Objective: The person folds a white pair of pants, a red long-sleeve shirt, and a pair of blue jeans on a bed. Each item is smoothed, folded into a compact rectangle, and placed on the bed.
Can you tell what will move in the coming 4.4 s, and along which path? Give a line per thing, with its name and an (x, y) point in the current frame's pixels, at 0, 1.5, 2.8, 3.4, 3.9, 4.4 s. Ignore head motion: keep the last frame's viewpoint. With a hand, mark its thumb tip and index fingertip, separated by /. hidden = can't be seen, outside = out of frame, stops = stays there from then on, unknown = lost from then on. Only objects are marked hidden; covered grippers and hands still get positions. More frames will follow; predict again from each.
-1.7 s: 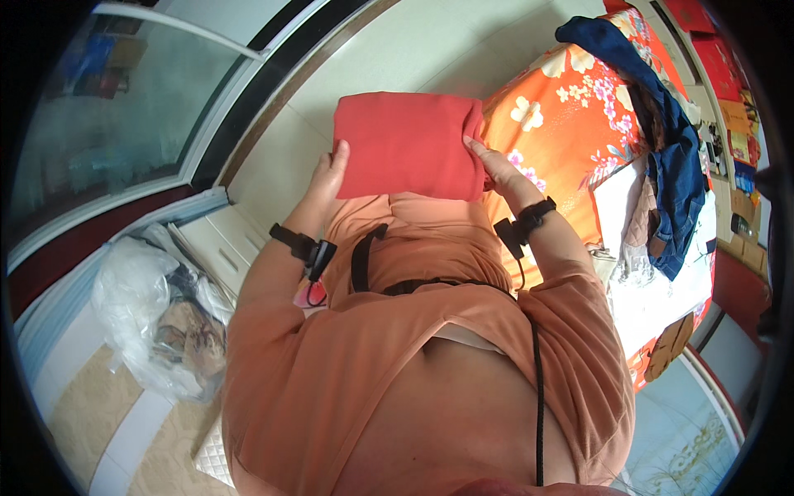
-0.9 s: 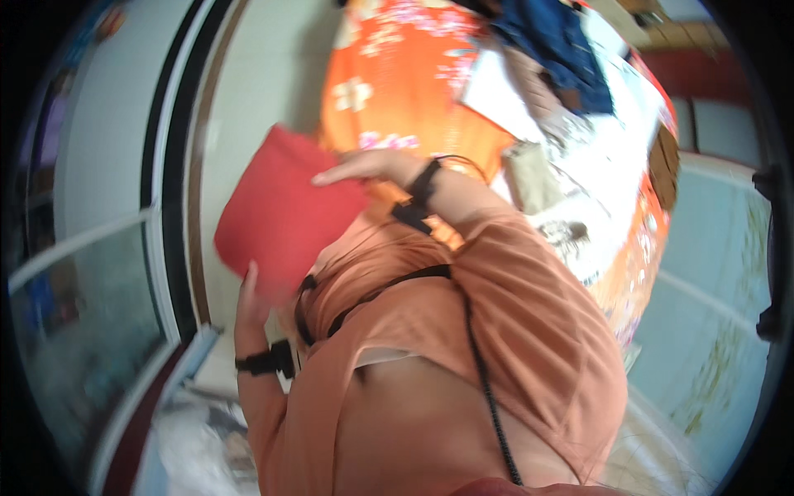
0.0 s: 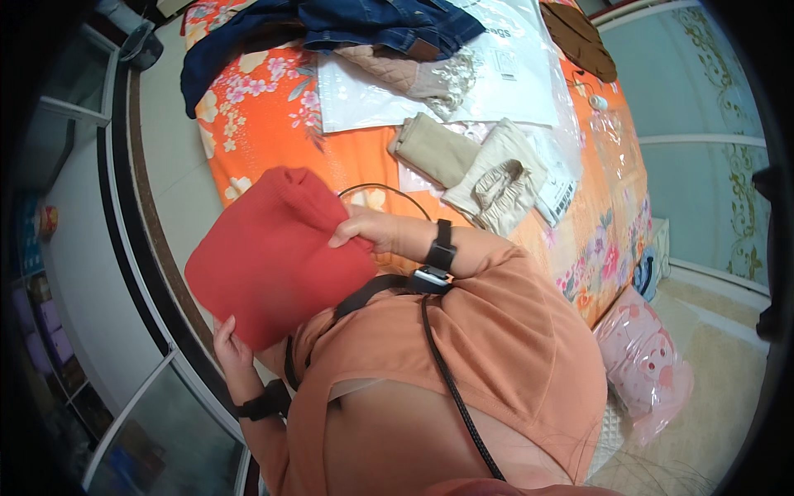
red long-sleeve shirt: (278, 257) (505, 158) (513, 139) stops
blue jeans: (347, 25) (347, 25) outside (89, 357) (92, 425) (133, 399)
left hand: (228, 318)/(224, 294) (267, 297)/(270, 294) (181, 389)/(181, 383) unknown
right hand: (332, 244)/(304, 223) (485, 153)/(511, 139) outside unknown

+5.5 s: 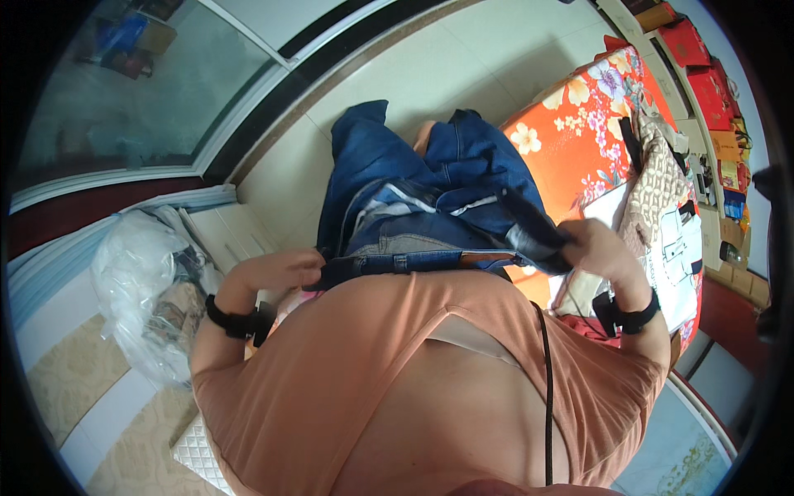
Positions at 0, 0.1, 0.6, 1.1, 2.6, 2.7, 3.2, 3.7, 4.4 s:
blue jeans: (428, 198) (427, 207) (419, 207) (412, 210) (475, 104) (496, 118) (472, 141) (444, 124) outside
left hand: (322, 273)/(314, 271) (335, 242)/(323, 255) (278, 212)/(292, 202) (323, 295)/(331, 273) (389, 232)/(386, 220) (396, 278)/(390, 263) (347, 280)/(338, 262) (317, 232)/(311, 217) (412, 21)/(429, 20)
right hand: (570, 249)/(562, 235) (544, 276)/(543, 261) (528, 177)/(516, 157) (449, 283)/(430, 269) (548, 106)/(552, 89) (548, 98)/(550, 80) (544, 140)/(553, 131) (485, 90)/(475, 65) unknown

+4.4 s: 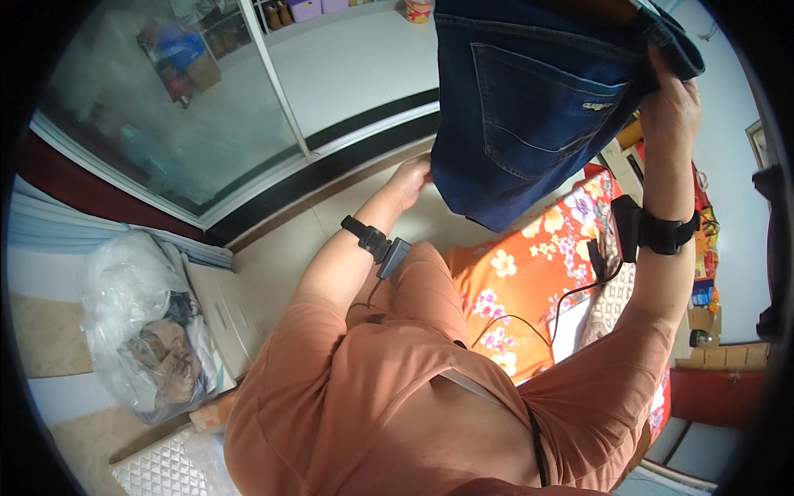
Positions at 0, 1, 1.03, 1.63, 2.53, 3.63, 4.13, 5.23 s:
blue jeans: (527, 112) (479, 103) (482, 105) (449, 317) (436, 306) (441, 302) (442, 301) (532, 175)
left hand: (435, 159)/(447, 159) (378, 66)/(374, 87) (379, 77)/(373, 98) (419, 352)/(419, 356) (399, 280)/(398, 278) (406, 268)/(409, 267) (403, 277)/(404, 270) (461, 54)/(449, 53)
right hand: (656, 61)/(658, 42) (659, 46)/(649, 37) (670, 66)/(659, 56) (560, 403)/(568, 399) (453, 277)/(458, 274) (466, 269)/(459, 273) (463, 268)/(457, 272) (663, 136)/(646, 114)

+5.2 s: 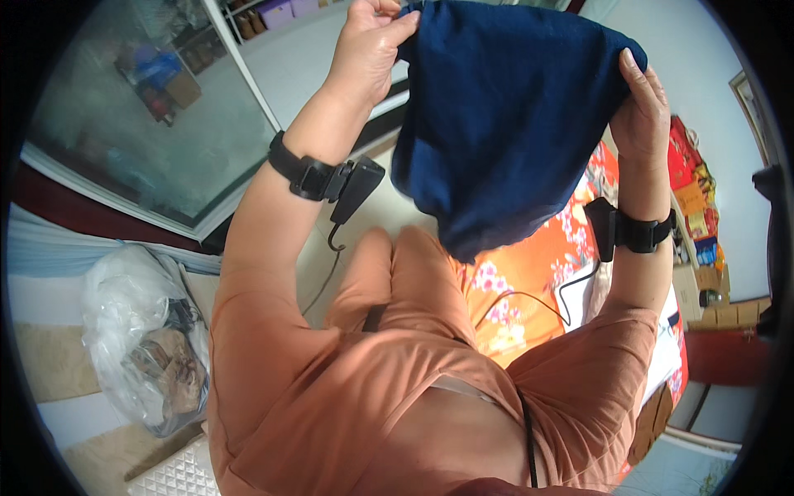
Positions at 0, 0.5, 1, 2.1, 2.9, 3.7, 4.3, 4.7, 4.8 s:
blue jeans: (502, 118) (415, 205) (404, 259) (402, 266) (461, 182) (447, 290) (446, 290) (451, 288) (464, 282)
left hand: (412, 14)/(401, 16) (360, 235)/(360, 240) (366, 280)/(369, 280) (375, 269)/(377, 262) (323, 181)/(324, 168) (334, 314)/(330, 290) (352, 322)/(355, 299) (327, 316)/(329, 297) (319, 309)/(323, 292)
right hand: (629, 62)/(608, 45) (461, 270)/(455, 265) (458, 301)/(447, 300) (423, 251)/(427, 245) (587, 224)/(590, 217) (548, 298)/(563, 302) (535, 261)/(550, 252) (594, 241)/(591, 238) (641, 232)/(635, 227)

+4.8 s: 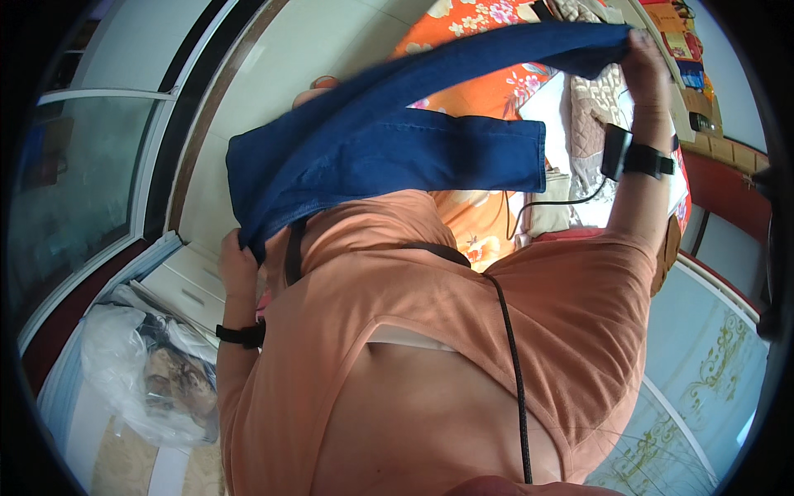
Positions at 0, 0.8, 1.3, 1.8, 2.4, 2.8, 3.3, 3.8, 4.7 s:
blue jeans: (372, 146) (368, 153) (374, 153) (371, 155) (363, 152) (373, 140) (368, 149) (352, 115) (153, 159)
left hand: (241, 249)/(235, 228) (257, 241)/(257, 222) (275, 242)/(275, 223) (322, 218)/(321, 211) (337, 195)/(359, 170) (309, 190)/(322, 161) (340, 200)/(357, 167) (347, 187)/(343, 145) (112, 190)/(111, 139)
right hand: (632, 37)/(620, 28) (542, 151)/(543, 158) (550, 175)/(549, 178) (547, 175)/(548, 182) (483, 154)/(472, 152) (551, 105)/(529, 91) (486, 177)/(474, 187) (433, 71)/(436, 100) (181, 32)/(199, 75)

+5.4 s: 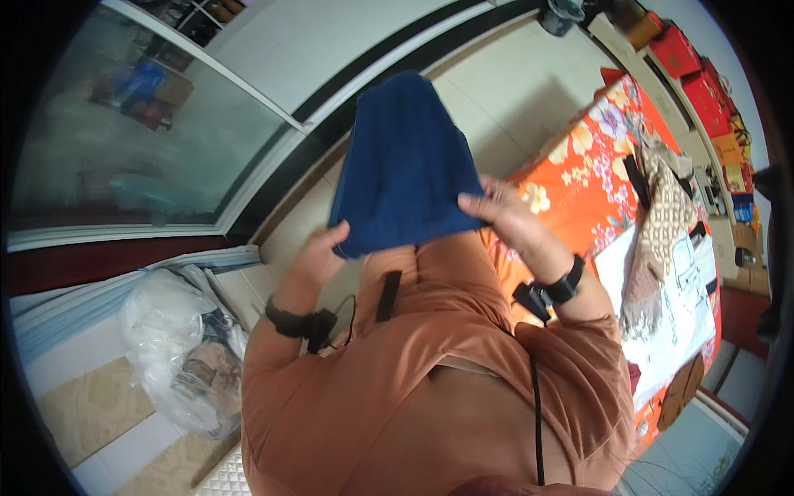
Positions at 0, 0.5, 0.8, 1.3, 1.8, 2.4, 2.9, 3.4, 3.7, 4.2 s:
blue jeans: (403, 167) (425, 228) (412, 161) (430, 289) (430, 305) (423, 285) (431, 295) stops
left hand: (343, 221)/(363, 209) (366, 225)/(382, 224) (321, 156)/(335, 147) (370, 327)/(388, 333) (397, 302)/(402, 263) (437, 342)/(456, 312) (446, 370)/(468, 341) (410, 299)/(406, 275) (394, 302)/(393, 290) (376, 297)/(405, 279)
right hand: (463, 204)/(450, 192) (459, 209)/(450, 216) (468, 109)/(449, 110) (476, 328)/(457, 323) (460, 351)/(452, 350) (472, 265)/(476, 270) (499, 299)/(501, 284) (480, 349)/(467, 336) (481, 352)/(465, 336) (482, 341)/(468, 330)

